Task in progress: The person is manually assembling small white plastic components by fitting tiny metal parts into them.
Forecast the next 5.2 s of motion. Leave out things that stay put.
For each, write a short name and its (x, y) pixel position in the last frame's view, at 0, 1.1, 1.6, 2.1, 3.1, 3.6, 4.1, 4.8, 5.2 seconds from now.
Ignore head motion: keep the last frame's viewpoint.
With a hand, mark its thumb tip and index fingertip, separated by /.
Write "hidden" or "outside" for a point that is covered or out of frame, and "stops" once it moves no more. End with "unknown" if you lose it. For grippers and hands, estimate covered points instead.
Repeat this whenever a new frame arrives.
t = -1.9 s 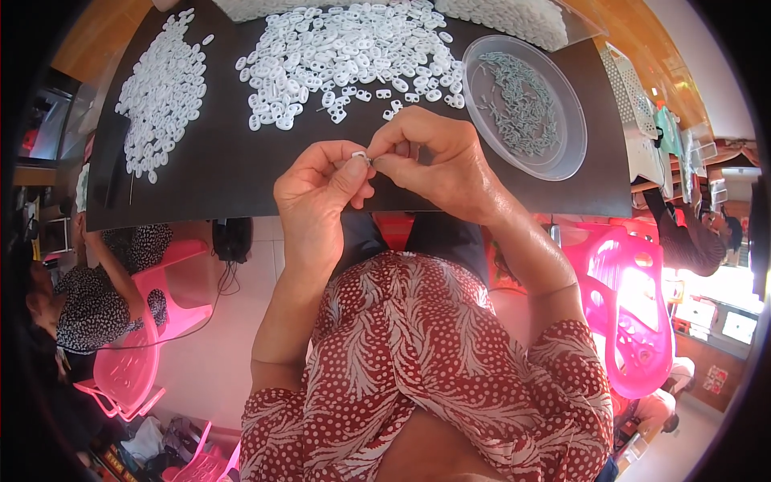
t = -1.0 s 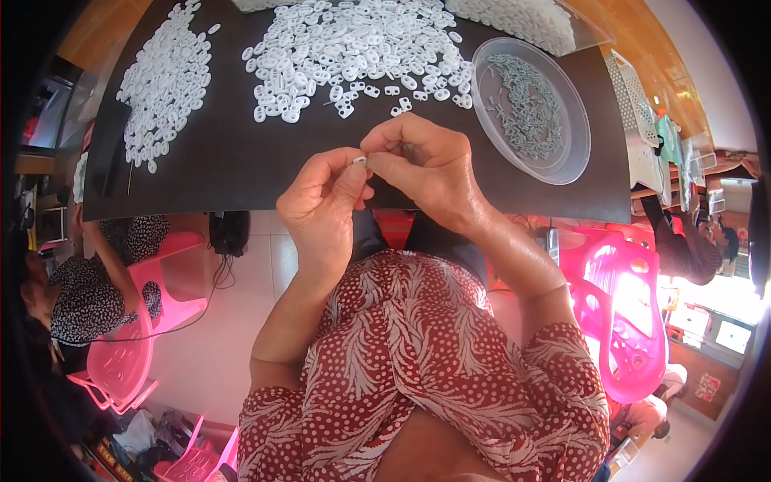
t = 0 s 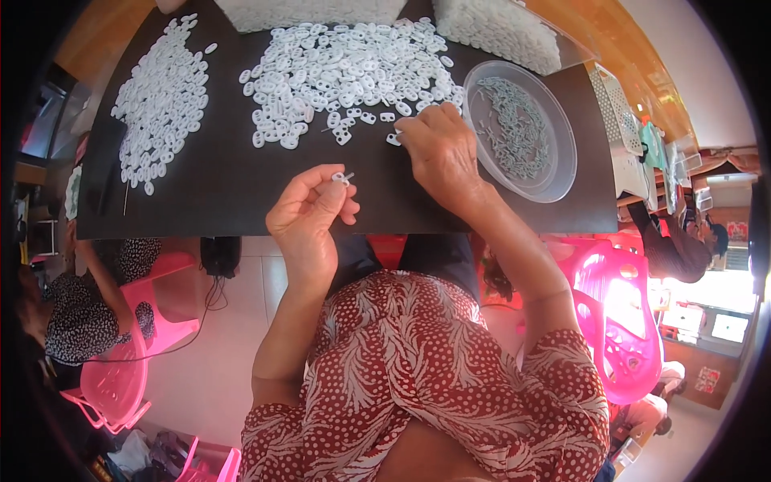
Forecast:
white plastic two-hole insert: (340, 178) (341, 181) (341, 174) (346, 181) (345, 183) (344, 185) (347, 186) (346, 186) (353, 188)
white oval plastic shell: hidden hidden (365, 144) (362, 163) (353, 170) (349, 176) stops
left hand: (338, 182)/(338, 167) (340, 185)/(338, 169) (341, 179)/(337, 160) (347, 183)/(344, 167) (349, 186)/(343, 171) (351, 187)/(339, 164) (354, 191)/(342, 164) (346, 186)/(341, 165) (341, 184)/(341, 165)
right hand: (406, 136)/(401, 129) (339, 123)/(343, 112) (374, 144)/(361, 133) (371, 162)/(362, 150) (368, 171)/(359, 161) (364, 177)/(355, 167) (367, 176)/(359, 168) (362, 193)/(354, 173) (362, 201)/(356, 170)

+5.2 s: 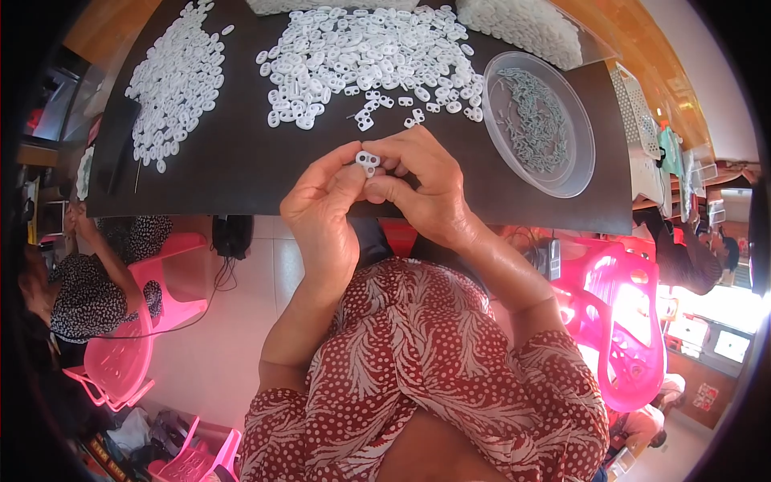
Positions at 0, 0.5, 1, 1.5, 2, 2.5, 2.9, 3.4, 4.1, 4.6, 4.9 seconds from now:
white plastic two-hole insert: (367, 170) (368, 175) (368, 181) (364, 184) (368, 187) (366, 189) (362, 190) (362, 193) hidden hidden hidden
white oval plastic shell: (367, 159) (369, 164) (368, 170) (364, 172) (365, 178) (365, 179) (362, 182) (361, 185) (374, 178) outside outside
left hand: (356, 165)/(357, 147) (352, 169)/(356, 151) (349, 178)/(355, 157) (346, 184)/(349, 159) (352, 188)/(353, 167) (349, 189)/(351, 169) (344, 192)/(348, 172) (344, 192)/(349, 178) (342, 179)/(347, 158) (358, 127)/(360, 120) (355, 134)/(359, 133)
right hand: (376, 184)/(372, 152) (374, 187)/(373, 152) (371, 190)/(373, 155) (368, 195)/(369, 155) (371, 195)/(371, 161) (371, 197)/(373, 164) (366, 196)/(370, 167) (361, 201)/(370, 172) (384, 182)/(386, 164) outside outside

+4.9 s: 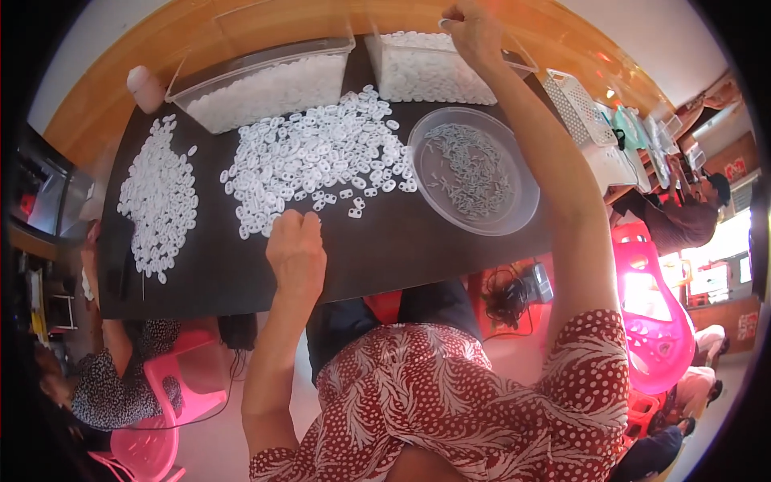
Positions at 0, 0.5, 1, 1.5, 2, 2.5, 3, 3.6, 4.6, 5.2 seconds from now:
white plastic two-hole insert: hidden (286, 241) (286, 254) (297, 249) (312, 254) (315, 258) (309, 253) (315, 259) (269, 266) (273, 262)
small metal spring: (293, 221) (293, 221) (299, 234) (305, 248) (314, 258) (313, 263) (310, 258) (310, 264) (269, 265) (274, 261)
white oval plastic shell: hidden hidden hidden hidden hidden hidden hidden hidden (274, 216) (286, 227)
left hand: (312, 227)/(314, 226) (284, 243)/(284, 233) (281, 254)/(284, 247) (293, 252)/(294, 243) (311, 258)/(309, 246) (313, 263)/(310, 253) (307, 259)/(306, 248) (313, 265)/(311, 255) (267, 270)/(265, 259) (270, 265)/(269, 256)
right hand: (444, 17)/(446, 12) (347, 169)/(335, 167) (304, 204)/(309, 202) (320, 242)/(318, 233) (328, 253)/(328, 242) (326, 259)/(324, 250) (324, 255)/(320, 244) (325, 258)/(325, 255) (295, 228)/(289, 225) (303, 234)/(297, 228)

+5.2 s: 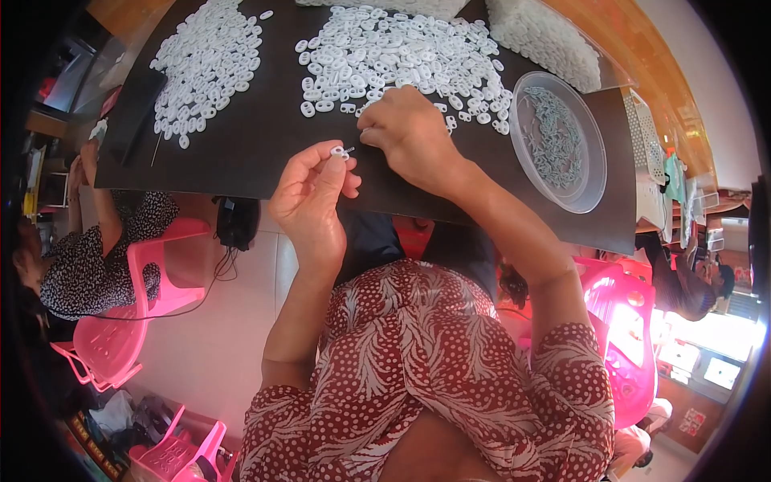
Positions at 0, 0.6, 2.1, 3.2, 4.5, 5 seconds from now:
white plastic two-hole insert: (340, 153) (353, 143) (388, 164) (392, 163) (396, 171) (394, 173)
small metal spring: (351, 149) (364, 138) (397, 160) hidden hidden hidden
white oval plastic shell: (362, 121) (382, 140) (406, 150) (397, 156) (395, 161) (393, 163)
left hand: (336, 155)/(336, 145) (352, 145)/(353, 137) (386, 166)/(383, 153) (393, 161)/(390, 144) unknown
right hand: (376, 136)/(373, 127) (394, 139)/(391, 127) (418, 152)/(410, 142) (410, 160)/(405, 150) (401, 178)/(401, 150) (399, 179)/(402, 152)

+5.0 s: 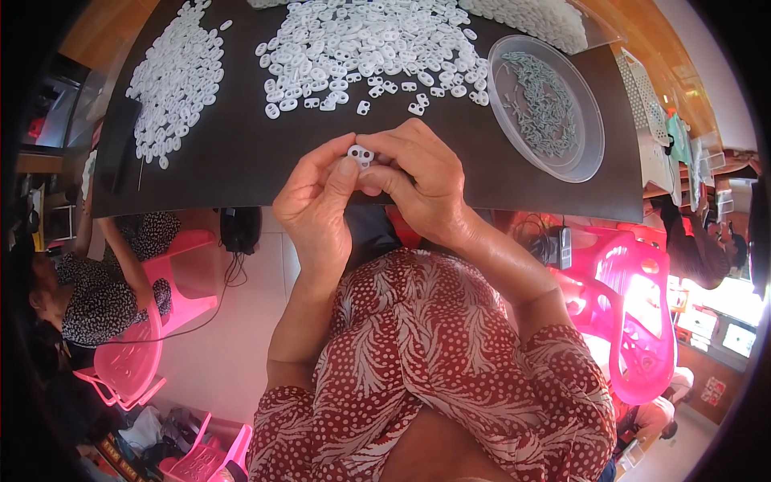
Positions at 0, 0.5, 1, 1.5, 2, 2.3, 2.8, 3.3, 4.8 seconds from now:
white oval plastic shell: (360, 154) (359, 159) (360, 160) (355, 165) (356, 168) (379, 155) outside hidden hidden
left hand: (351, 158)/(350, 137) (350, 166)/(350, 141) (344, 170)/(342, 147) (336, 173)/(341, 153) (337, 176)/(341, 160) (352, 165)/(351, 136) (290, 67)/(263, 44) (344, 63)/(307, 40) (405, 115)/(409, 111)
right hand: (371, 170)/(368, 141) (370, 178)/(367, 144) (362, 180)/(366, 145) (359, 183)/(363, 150) (357, 175)/(360, 151) (384, 161)/(386, 139) outside outside (534, 119)/(536, 110)

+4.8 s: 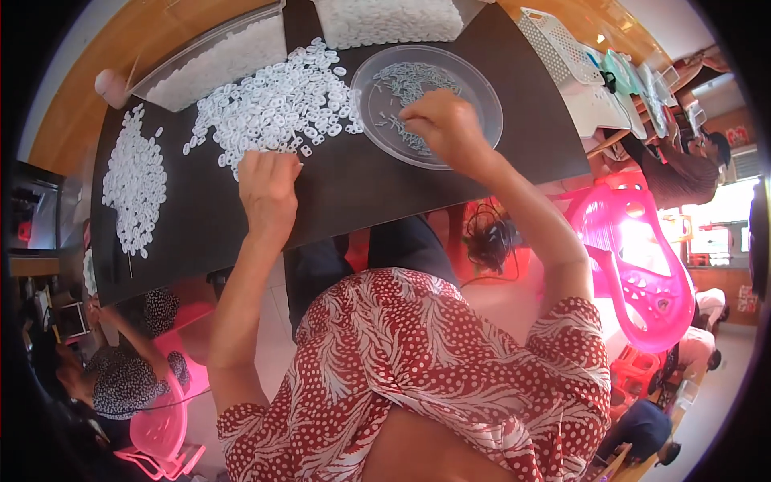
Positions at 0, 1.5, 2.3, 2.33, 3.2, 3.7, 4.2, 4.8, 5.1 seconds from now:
white plastic two-hole insert: hidden (279, 204) (278, 211) (277, 212) (278, 213) (278, 215) (270, 214) (276, 222) (266, 221)
small metal spring: hidden (296, 202) (286, 208) (285, 208) (285, 210) (289, 211) (280, 213) (274, 217) (271, 219)
left hand: (297, 168)/(295, 165) (280, 206)/(278, 193) (278, 218)/(274, 209) (278, 218)/(274, 208) (281, 219)/(275, 210) (281, 220)/(274, 213) (271, 219)/(267, 211) (281, 225)/(273, 221) (268, 224)/(264, 218)
right hand: (409, 124)/(406, 115) (308, 198)/(297, 177) (293, 206)/(286, 185) (293, 206)/(286, 185) (295, 208)/(287, 189) (299, 210)/(287, 193) (289, 213)/(277, 194) (286, 220)/(286, 217) (274, 211)/(274, 205)

